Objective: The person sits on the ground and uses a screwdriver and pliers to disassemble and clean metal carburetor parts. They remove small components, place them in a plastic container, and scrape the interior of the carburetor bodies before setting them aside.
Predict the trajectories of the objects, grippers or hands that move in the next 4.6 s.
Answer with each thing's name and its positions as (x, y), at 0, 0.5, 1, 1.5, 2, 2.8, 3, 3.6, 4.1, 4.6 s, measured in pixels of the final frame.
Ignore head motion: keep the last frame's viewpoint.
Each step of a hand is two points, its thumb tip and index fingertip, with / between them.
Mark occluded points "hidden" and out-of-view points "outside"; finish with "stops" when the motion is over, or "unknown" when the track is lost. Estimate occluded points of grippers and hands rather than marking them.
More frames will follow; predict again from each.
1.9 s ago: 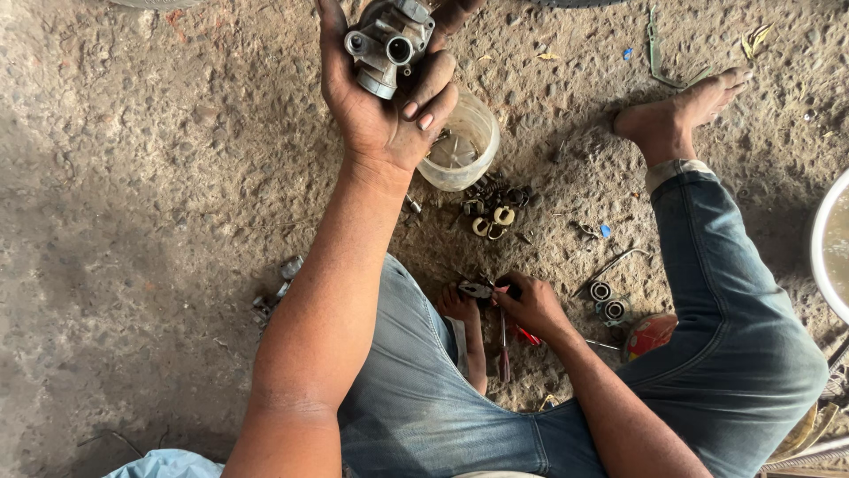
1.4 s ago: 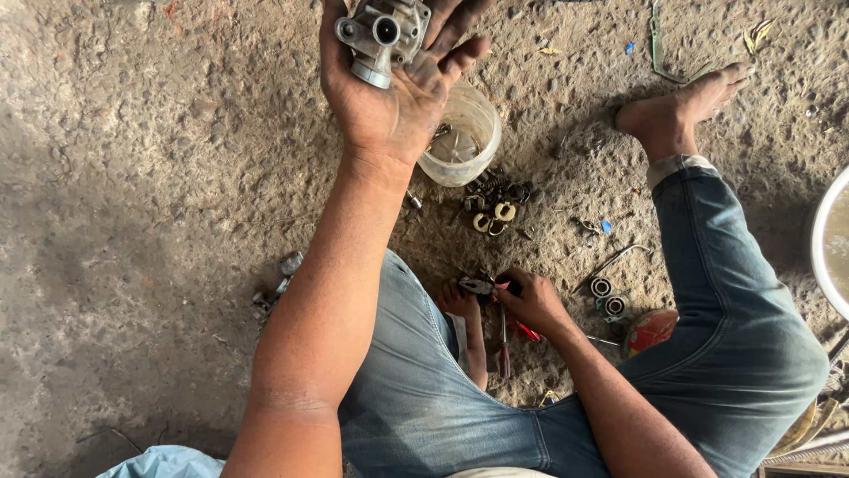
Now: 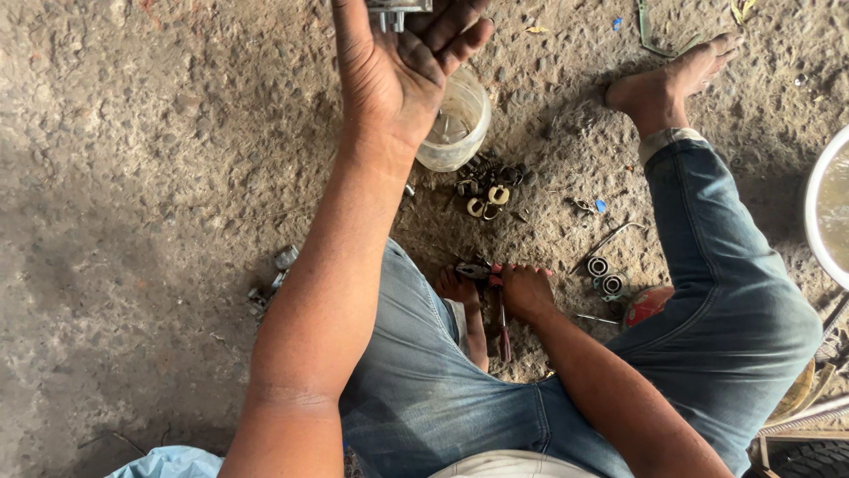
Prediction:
grey metal carburetor body: (395, 9) (391, 23) (448, 21) (556, 73) (554, 87) (544, 94) (517, 113) (553, 97) (535, 85) (419, 47)
red-handled pliers: (492, 274) (498, 271) (575, 182) (575, 159) (558, 159) (542, 171) (534, 178) (545, 172) (553, 181) (570, 174)
left hand: outside outside outside (551, 38)/(561, 50) (555, 64)/(552, 58) (553, 62)/(540, 70) (535, 56)/(532, 90) (543, 91)/(535, 72) (507, 49)/(524, 55) outside/(438, 4)
right hand: (499, 285)/(507, 274) (499, 283)/(516, 287) (564, 227)/(562, 212) (568, 195)/(576, 173) (555, 196)/(566, 171) (546, 205)/(549, 185) (541, 212)/(546, 193) (545, 207)/(561, 185) (549, 209)/(561, 186) (558, 188)/(575, 178)

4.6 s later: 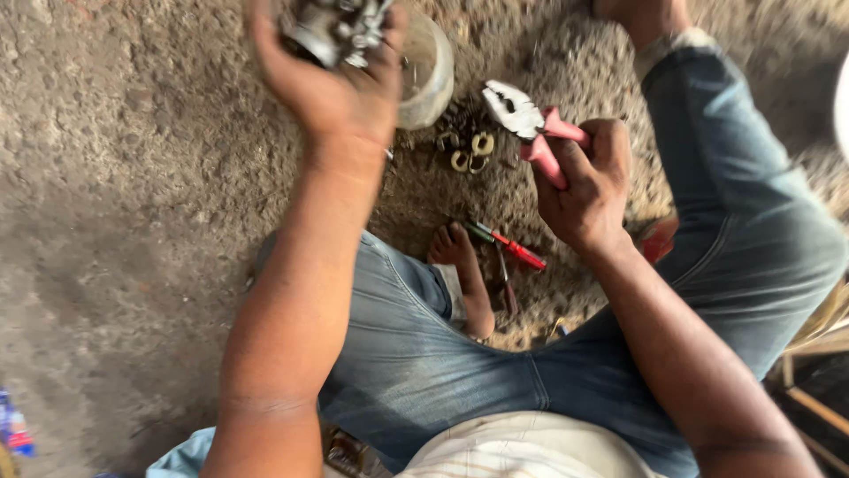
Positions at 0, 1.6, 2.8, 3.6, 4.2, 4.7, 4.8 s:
grey metal carburetor body: (337, 27) outside (323, 8) (291, 64) (239, 341) (294, 325) (293, 321)
red-handled pliers: (541, 134) (554, 165) (528, 174) (540, 168) (526, 179) (535, 190) (538, 190)
left hand: outside outside (244, 5)/outside (241, 84)/outside (241, 319)/(242, 330) (293, 321)/(281, 323) (296, 315)/(278, 311)
right hand: (532, 151)/(547, 138) (535, 207)/(531, 196) (520, 214)/(522, 202) (532, 204)/(537, 199) (529, 211)/(533, 207) (534, 215)/(535, 215) (535, 214)/(538, 215)

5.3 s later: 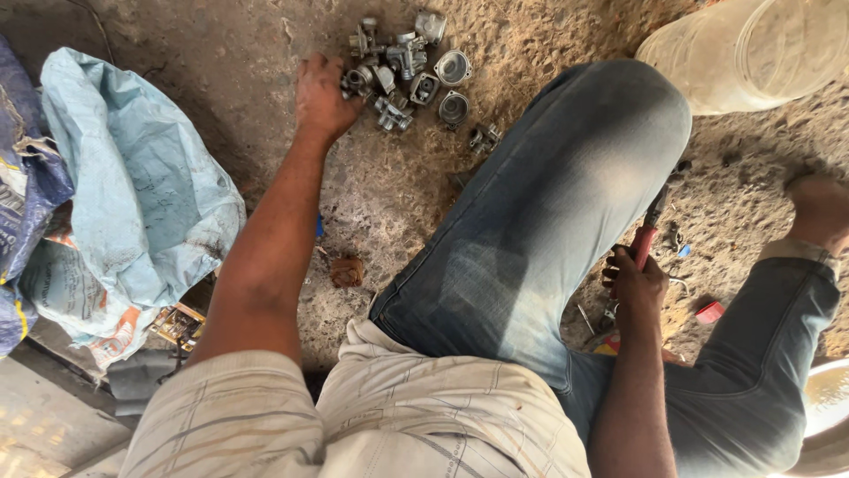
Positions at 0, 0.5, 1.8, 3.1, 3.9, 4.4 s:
red-handled pliers: (647, 231) (646, 223) (714, 243) (817, 310) outside (819, 325)
grey metal carburetor body: (356, 81) outside outside (846, 309) outside outside
left hand: (361, 99)/(344, 65) outside (783, 232)/outside (708, 283)/(807, 241) (815, 275)/outside (810, 269)/outside
right hand: (620, 252)/(619, 250) (616, 248)/(616, 243) (669, 260)/(661, 246) (756, 308)/(787, 301) (781, 345)/outside (768, 343)/outside

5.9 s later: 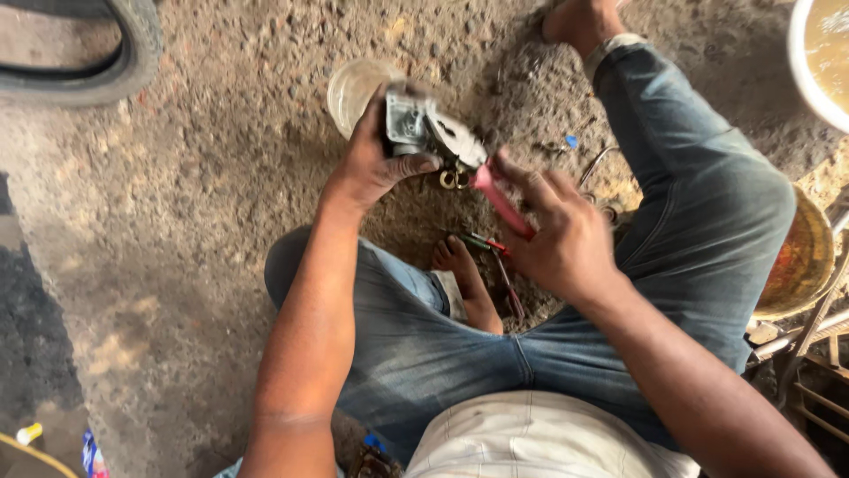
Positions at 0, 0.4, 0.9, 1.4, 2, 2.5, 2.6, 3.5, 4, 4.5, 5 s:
red-handled pliers: (480, 170) (490, 160) (515, 164) (512, 163) (488, 183) (479, 216) (478, 224) (533, 171) (539, 156) (457, 138) (460, 152)
grey metal carburetor body: (409, 122) (411, 123) (428, 124) (428, 131) (418, 129) (424, 153) (427, 160) (410, 160) (294, 107) (326, 95) (338, 92)
left hand: (429, 168)/(421, 87) (433, 168)/(425, 88) (418, 151)/(446, 109) (423, 135)/(450, 122) (431, 129)/(433, 137) (439, 169)/(446, 158) (436, 177)/(445, 167) (367, 165)/(441, 130) (244, 99)/(330, 88) (282, 85)/(333, 90) (297, 87)/(322, 65)
right hand: (513, 210)/(527, 148) (512, 210)/(517, 146) (520, 210)/(543, 199) (525, 199)/(534, 168) (491, 216)/(503, 201) (488, 263)/(491, 255) (490, 271)/(486, 262) (521, 206)/(536, 210) (497, 177)/(509, 178) (463, 177)/(473, 166) (452, 209)/(449, 191)

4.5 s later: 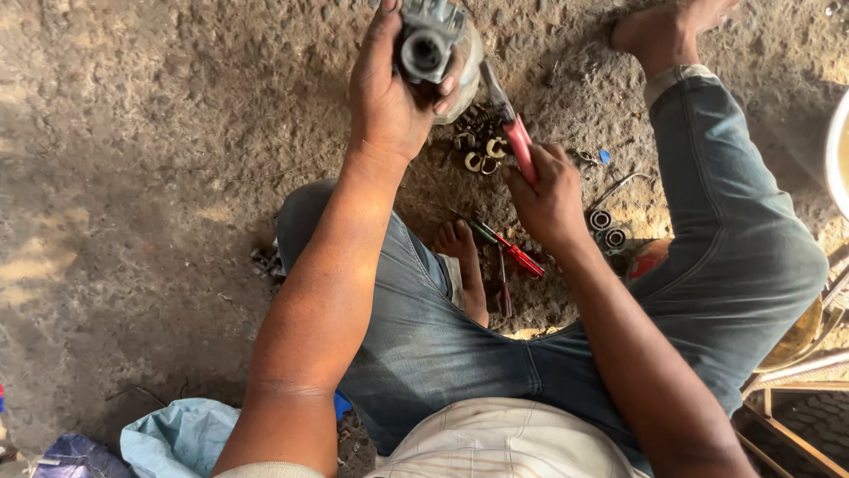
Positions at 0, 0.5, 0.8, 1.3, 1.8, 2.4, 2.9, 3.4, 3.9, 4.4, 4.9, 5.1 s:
red-handled pliers: (512, 125) (533, 143) (491, 166) (513, 162) (513, 159) (524, 153) (535, 155) (539, 160) (514, 181) (501, 189) (680, 140) (628, 141)
grey metal carburetor body: (428, 40) (449, 41) (469, 50) (491, 56) (500, 79) (490, 92) (491, 98) (495, 111) (491, 121) (501, 134) (428, 87) (451, 89)
left hand: (385, 12)/(435, 36) (414, 21)/(433, 3) (450, 64)/(451, 29) (494, 100)/(483, 24) (513, 112)/(510, 77) (530, 132)/(512, 54) (528, 142)/(512, 66) (527, 152)/(520, 77) (527, 163)/(513, 101) (508, 108)/(525, 145) (416, 56)/(453, 65) (405, 59)/(475, 84)
right hand: (508, 167)/(518, 158) (509, 200)/(505, 180) (490, 227)/(483, 223) (504, 218)/(496, 199) (505, 213)/(502, 192) (520, 189)/(543, 149) (534, 188)/(561, 127) (539, 187)/(574, 127) (517, 201)/(530, 177) (504, 211)/(519, 201) (641, 148)/(638, 151) (579, 172)/(576, 174)

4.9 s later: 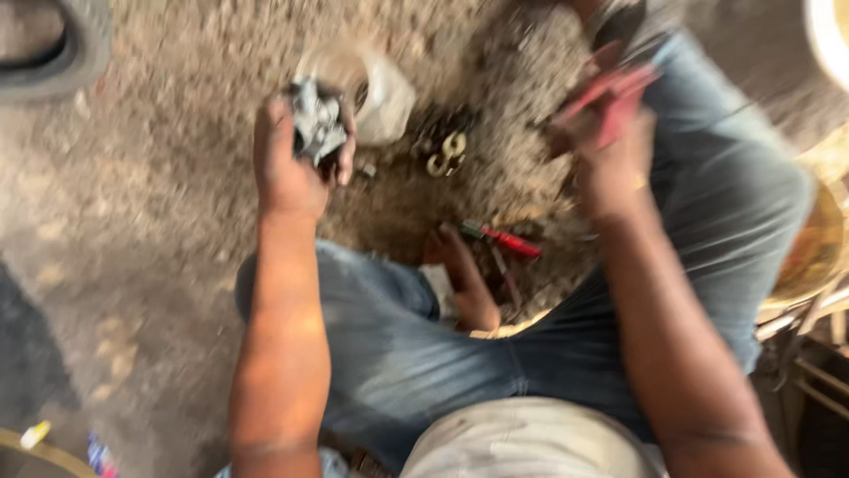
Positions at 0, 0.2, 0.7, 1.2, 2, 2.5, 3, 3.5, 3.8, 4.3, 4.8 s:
red-handled pliers: (613, 82) (561, 99) (496, 118) (457, 105) (502, 159) (500, 162) (510, 154) (513, 165) (534, 167) (542, 170) (509, 162)
grey metal carburetor body: (316, 122) (327, 122) (257, 155) (253, 163) (300, 105) (296, 104) (311, 257) (316, 311) (318, 329) (315, 335) (313, 340)
left hand: (282, 104)/(341, 89) (263, 114)/(358, 105) (203, 144)/(306, 115) (217, 143)/(302, 102) (265, 102)/(329, 65) (244, 93)/(333, 80) (203, 207)/(230, 172) unknown
right hand: (572, 104)/(574, 106) (518, 147)/(519, 148) (479, 151)/(503, 139) (470, 129)/(477, 107) (508, 198)/(528, 199) (504, 198)/(529, 195) (508, 186)/(523, 188) (515, 193)/(524, 190) (524, 184)/(539, 186) (529, 183)/(542, 187) (513, 190)/(525, 184)

